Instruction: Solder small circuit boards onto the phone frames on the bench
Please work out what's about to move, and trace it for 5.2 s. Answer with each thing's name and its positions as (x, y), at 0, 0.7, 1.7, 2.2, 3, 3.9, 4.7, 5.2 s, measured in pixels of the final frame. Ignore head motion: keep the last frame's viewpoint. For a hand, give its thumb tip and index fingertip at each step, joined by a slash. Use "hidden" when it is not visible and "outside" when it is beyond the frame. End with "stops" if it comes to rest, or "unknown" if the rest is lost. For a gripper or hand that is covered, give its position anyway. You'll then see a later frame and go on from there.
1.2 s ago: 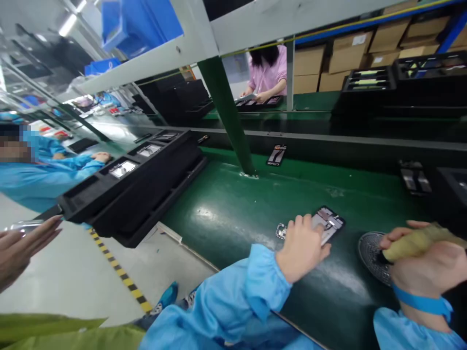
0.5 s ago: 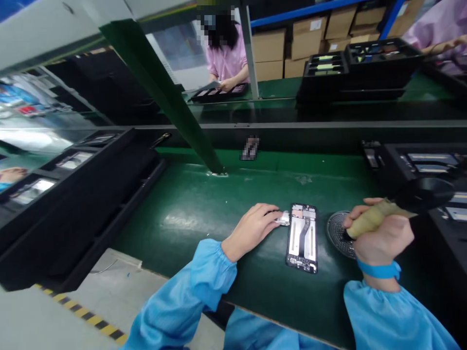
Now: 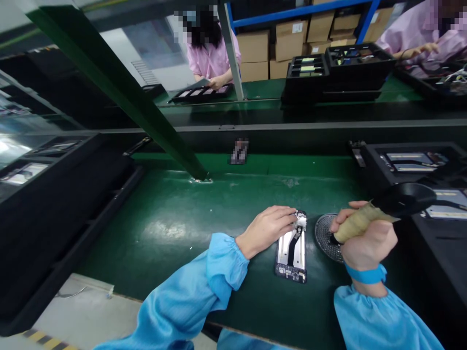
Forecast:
tape-wrapped electric screwdriver: (376, 212) (374, 215) (357, 223) (360, 224) (373, 225) (384, 217) (367, 229) (357, 230)
small circuit board: (298, 219) (297, 222) (302, 249) stops
phone frame with flex cable: (239, 152) (239, 152) (239, 152) (239, 152) (239, 152) (269, 148) (246, 199) (246, 199)
left hand: (294, 227)/(296, 219) (294, 234)/(297, 224) (301, 258)/(305, 247) (301, 258)/(306, 248) (300, 259)/(305, 250) (283, 161)/(275, 151) (296, 256)/(301, 247) (297, 258)/(301, 252)
right hand: (390, 222)/(353, 207) (388, 225)/(352, 210) (373, 238)/(333, 211) (382, 241)/(333, 211) (405, 243)/(344, 210) (402, 230)/(357, 209) (383, 242)/(337, 214) (376, 245)/(329, 220)

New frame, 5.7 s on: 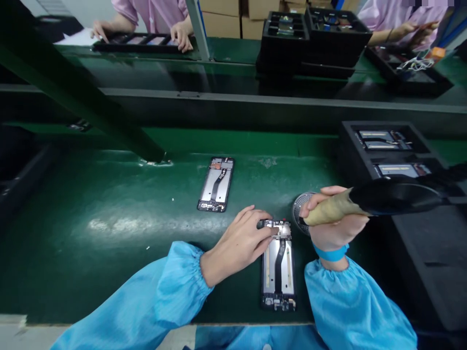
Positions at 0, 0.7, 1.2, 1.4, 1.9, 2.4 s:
tape-wrapped electric screwdriver: (352, 201) (326, 216) (304, 218) (369, 211) (372, 192) (330, 228)
right hand: (370, 217)/(326, 193) (351, 232)/(303, 200) (323, 231)/(282, 207) (394, 219)/(337, 193) (391, 203)/(342, 185) (366, 250)/(303, 212)

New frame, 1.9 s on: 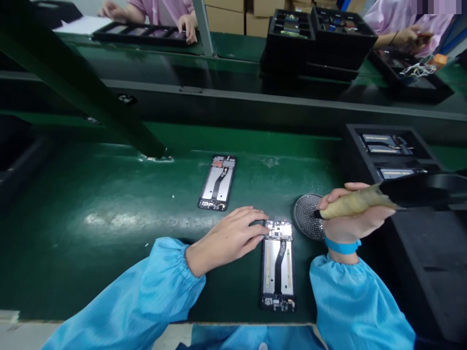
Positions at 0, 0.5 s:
tape-wrapped electric screwdriver: (376, 196) (335, 231)
right hand: (395, 208)/(345, 187) (372, 254)/(308, 214)

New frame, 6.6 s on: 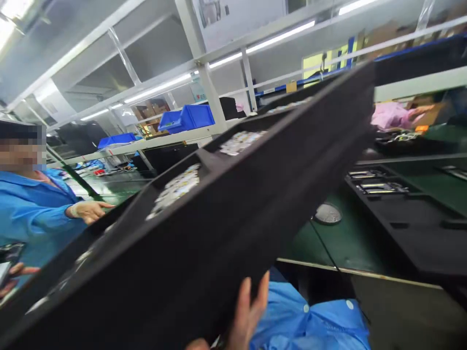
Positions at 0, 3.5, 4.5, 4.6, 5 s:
tape-wrapped electric screwdriver: hidden (319, 188) (329, 184) stops

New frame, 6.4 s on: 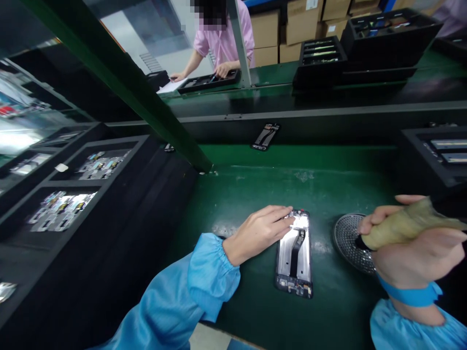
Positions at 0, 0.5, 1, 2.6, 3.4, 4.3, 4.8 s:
tape-wrapped electric screwdriver: (423, 217) (422, 216) (428, 217) (439, 217) hidden (450, 228) (446, 215)
phone frame with flex cable: (294, 253) (294, 253) (294, 253) (294, 253) (294, 253) (294, 253) (314, 295)
small circuit board: (298, 220) (298, 218) (305, 233) (315, 250) stops
left hand: (291, 230)/(295, 221) (292, 228)/(295, 219) (302, 240)/(304, 235) (306, 248)/(312, 248) (295, 234)/(306, 237) (291, 232)/(304, 234) (309, 264)/(315, 234)
right hand: outside/(400, 202) (458, 226)/(400, 202) (465, 233)/(401, 207) outside/(403, 203) unknown

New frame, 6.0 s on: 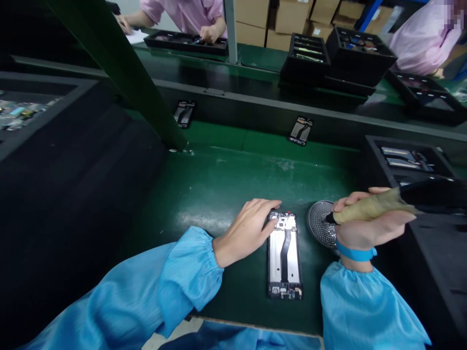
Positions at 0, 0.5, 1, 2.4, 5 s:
tape-wrapped electric screwdriver: (394, 201) (395, 202) (337, 213) (390, 192) (364, 198)
phone frame with flex cable: (284, 255) (284, 255) (284, 255) (277, 132) (317, 145)
left hand: (276, 219)/(282, 203) (271, 216)/(281, 203) (266, 218)/(282, 205) (285, 152)/(289, 148) (175, 96)/(166, 82)
right hand: (416, 213)/(369, 192) (414, 211)/(369, 191) (359, 233)/(312, 201) (409, 203)/(368, 187) (377, 194)/(356, 194)

